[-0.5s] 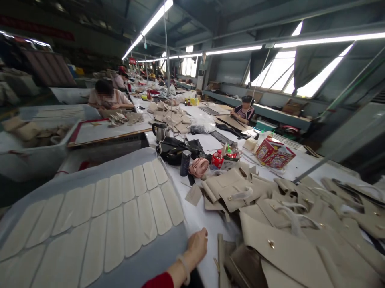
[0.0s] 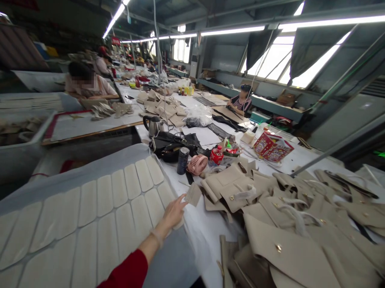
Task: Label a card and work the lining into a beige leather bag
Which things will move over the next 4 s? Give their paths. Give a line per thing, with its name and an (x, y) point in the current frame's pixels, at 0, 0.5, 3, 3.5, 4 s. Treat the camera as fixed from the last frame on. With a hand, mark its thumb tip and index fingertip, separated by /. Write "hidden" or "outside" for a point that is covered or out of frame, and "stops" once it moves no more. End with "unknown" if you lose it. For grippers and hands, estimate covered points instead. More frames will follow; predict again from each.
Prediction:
small beige leather card-slot piece: (193, 194) (194, 193) hidden hidden outside
left hand: (180, 212)/(186, 204) (189, 208)/(186, 208) unknown

